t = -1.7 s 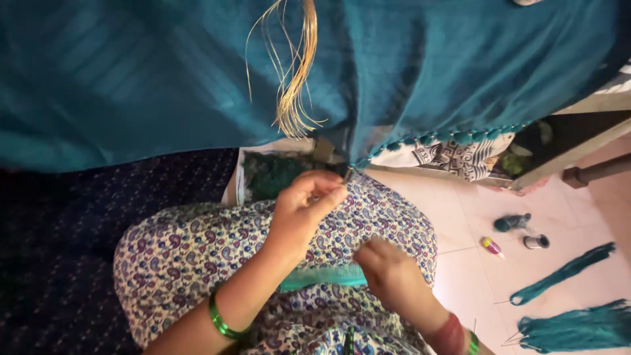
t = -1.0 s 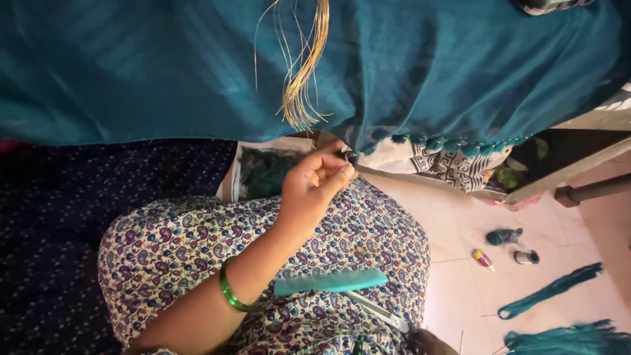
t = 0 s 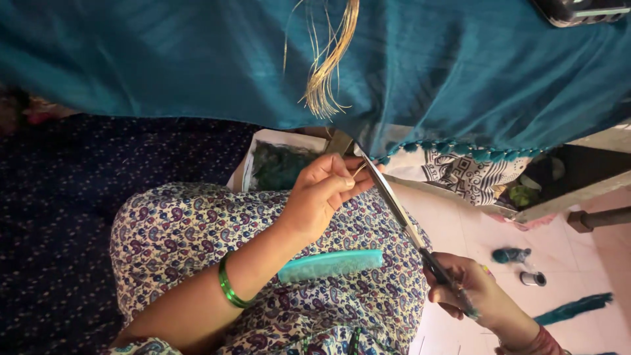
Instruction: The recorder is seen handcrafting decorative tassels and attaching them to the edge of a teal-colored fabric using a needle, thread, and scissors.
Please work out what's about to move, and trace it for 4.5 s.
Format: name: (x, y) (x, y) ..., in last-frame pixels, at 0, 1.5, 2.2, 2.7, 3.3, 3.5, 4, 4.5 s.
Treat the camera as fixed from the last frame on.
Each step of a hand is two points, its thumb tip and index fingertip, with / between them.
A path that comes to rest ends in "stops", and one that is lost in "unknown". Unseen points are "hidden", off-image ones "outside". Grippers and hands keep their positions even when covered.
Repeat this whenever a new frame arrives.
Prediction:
black-handled scissors: (419, 247) (418, 189) (383, 281) (373, 283) stops
teal thread bundle with needle: (368, 165) hidden (277, 238) (299, 211) (429, 205) (391, 200) (346, 209) hidden
left hand: (348, 179)/(345, 181) (366, 173)/(374, 174) (262, 244)/(270, 251) (266, 199)/(276, 201) (384, 150)/(388, 165) (377, 153)/(373, 165) (371, 181)/(376, 178) (368, 191)/(375, 189)
right hand: (430, 297)/(434, 291) (430, 244)/(465, 222) (417, 293)/(404, 279) (334, 217)/(323, 205) (434, 194)/(447, 181) (410, 195)/(413, 189) (377, 196)/(371, 198) (379, 197)/(375, 199)

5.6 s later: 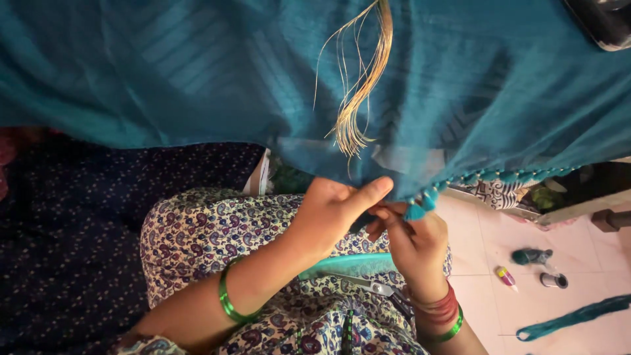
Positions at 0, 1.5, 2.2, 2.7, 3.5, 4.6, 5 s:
teal thread bundle with needle: (362, 222) hidden (388, 205) (395, 205) (388, 191) (407, 238) (371, 200)
left hand: (384, 189)/(387, 200) (376, 197)/(369, 218) (384, 188)/(387, 213) (388, 192)/(390, 221) (388, 171)/(402, 188) (369, 198)/(367, 196) (366, 202)/(374, 202)
right hand: (388, 211)/(378, 209) (400, 208)/(412, 202) (420, 189)/(434, 193) (445, 173)/(455, 176) (467, 156)/(476, 157) (525, 272)/(502, 268) (407, 183)/(383, 177)

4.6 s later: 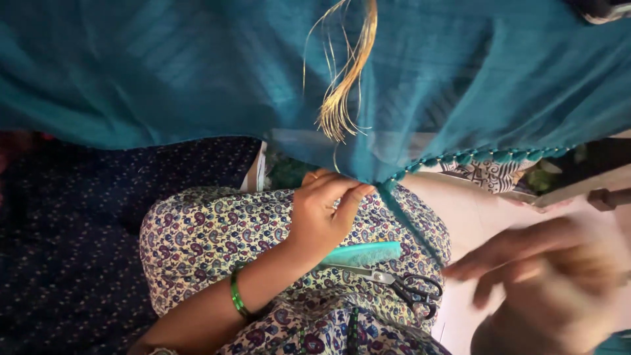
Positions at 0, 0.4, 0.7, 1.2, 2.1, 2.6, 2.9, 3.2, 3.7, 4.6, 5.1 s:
turquoise plastic comb: (355, 254) (355, 254) (355, 254) (343, 255) (446, 213) (452, 237) (443, 204) (446, 184) (359, 267) (340, 252) (340, 252)
teal thread bundle with needle: (407, 225) (369, 191) (373, 190) (362, 186) (365, 188) (364, 193) (363, 194) (351, 196) (361, 199) (365, 212) (369, 222)
left hand: (367, 188)/(365, 186) (365, 193)/(372, 192) (366, 181)/(359, 175) (374, 165)/(381, 161) (378, 171)/(374, 184) (378, 170)/(380, 182) (373, 165)/(371, 173) (370, 164)/(366, 173) (367, 180)/(374, 185) (374, 179)/(375, 178) (374, 175)/(376, 172)
right hand: (525, 252)/(503, 249) (404, 172)/(381, 167) (386, 174)/(379, 180) (353, 252)/(348, 240) (436, 218)/(414, 200) (425, 226)/(400, 218) (430, 211)/(402, 189) (427, 200)/(401, 186) (356, 285)/(344, 266) (378, 209)/(354, 217) (382, 273)/(368, 271)

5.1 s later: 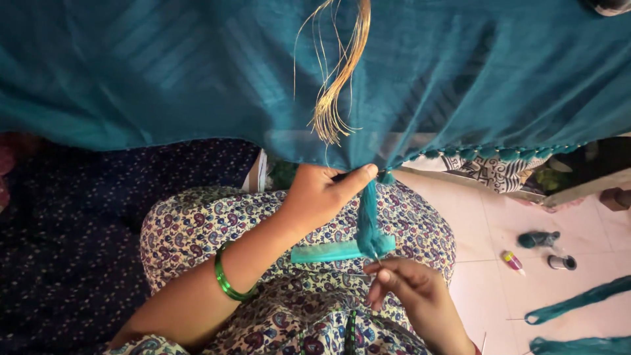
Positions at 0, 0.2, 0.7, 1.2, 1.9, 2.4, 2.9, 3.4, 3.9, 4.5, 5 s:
teal thread bundle with needle: (369, 221) (370, 228) (383, 230) (363, 194) (374, 184) (377, 186) (382, 196) (358, 206) (355, 198) (356, 197) (358, 177)
left hand: (373, 173)/(375, 170) (371, 172)/(372, 174) (366, 189)/(364, 191) (363, 189)/(377, 196) (371, 185)/(369, 186) (374, 195)/(366, 183) (374, 180)/(380, 181) (374, 180)/(371, 178) (364, 168)/(373, 171) (366, 173)/(375, 178) (354, 161)/(365, 164)
right hand: (383, 273)/(369, 271) (383, 295)/(372, 295) (406, 296)/(392, 295) (341, 250)/(333, 249) (369, 191)/(361, 187) (387, 183)/(375, 183) (400, 187)/(397, 183) (372, 116)/(378, 121) (480, 253)/(465, 245) (375, 207)/(370, 186) (393, 237)/(389, 214)

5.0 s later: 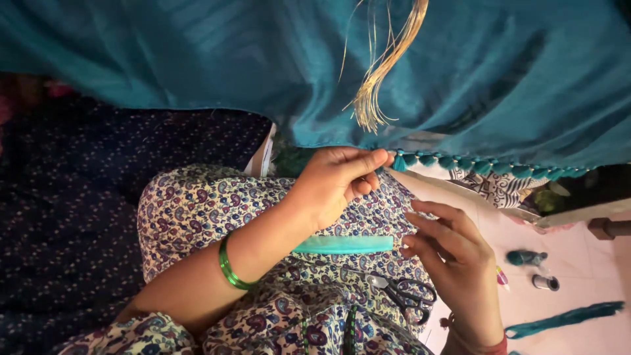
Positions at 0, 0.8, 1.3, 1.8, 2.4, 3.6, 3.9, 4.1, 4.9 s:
teal thread bundle with needle: (380, 173) hidden hidden (362, 197) (394, 154) (364, 170) (359, 190) (345, 175) (362, 179)
left hand: (379, 156)/(388, 161) (387, 174)/(390, 182) (391, 162)/(399, 168) (392, 185)/(390, 182) (386, 166)/(392, 151) (379, 173)/(379, 167) (371, 173)/(374, 166) (374, 178)/(374, 169) (387, 177)/(385, 170)
right hand: (409, 238)/(409, 214) (385, 218)/(380, 190) (377, 215)/(391, 183) (422, 153)/(421, 144) (399, 142)/(396, 133) (393, 154)/(391, 138) (418, 178)/(411, 170) (410, 195)/(396, 184) (405, 172)/(405, 172)

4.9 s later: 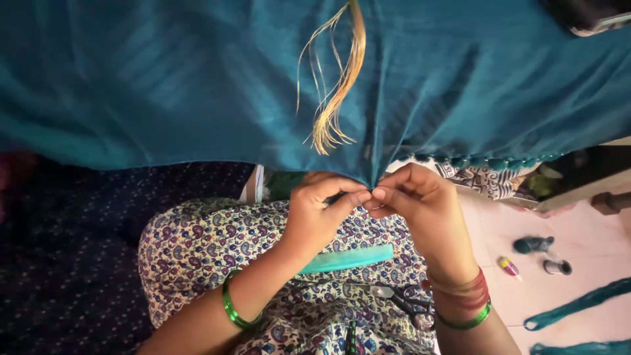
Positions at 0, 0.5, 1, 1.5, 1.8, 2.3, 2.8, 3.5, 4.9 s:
teal thread bundle with needle: (340, 200) (350, 202) (349, 208) (356, 193) (353, 202) (349, 218) (364, 205) (375, 184) hidden
left hand: (364, 196)/(361, 189) (346, 186)/(346, 191) (337, 190)/(333, 185) (362, 210)/(358, 205) (365, 209)/(368, 201) (356, 193)/(351, 193) (364, 200)/(363, 196) (361, 206)/(385, 186) (363, 200)/(363, 191)
right hand: (380, 189)/(380, 189) (368, 190)/(366, 192) (370, 198)/(370, 198) (373, 192)/(378, 192) (389, 211)/(379, 202) (372, 194)/(362, 182) (377, 198)/(377, 185) (382, 204)/(383, 197) (383, 199)/(379, 192)

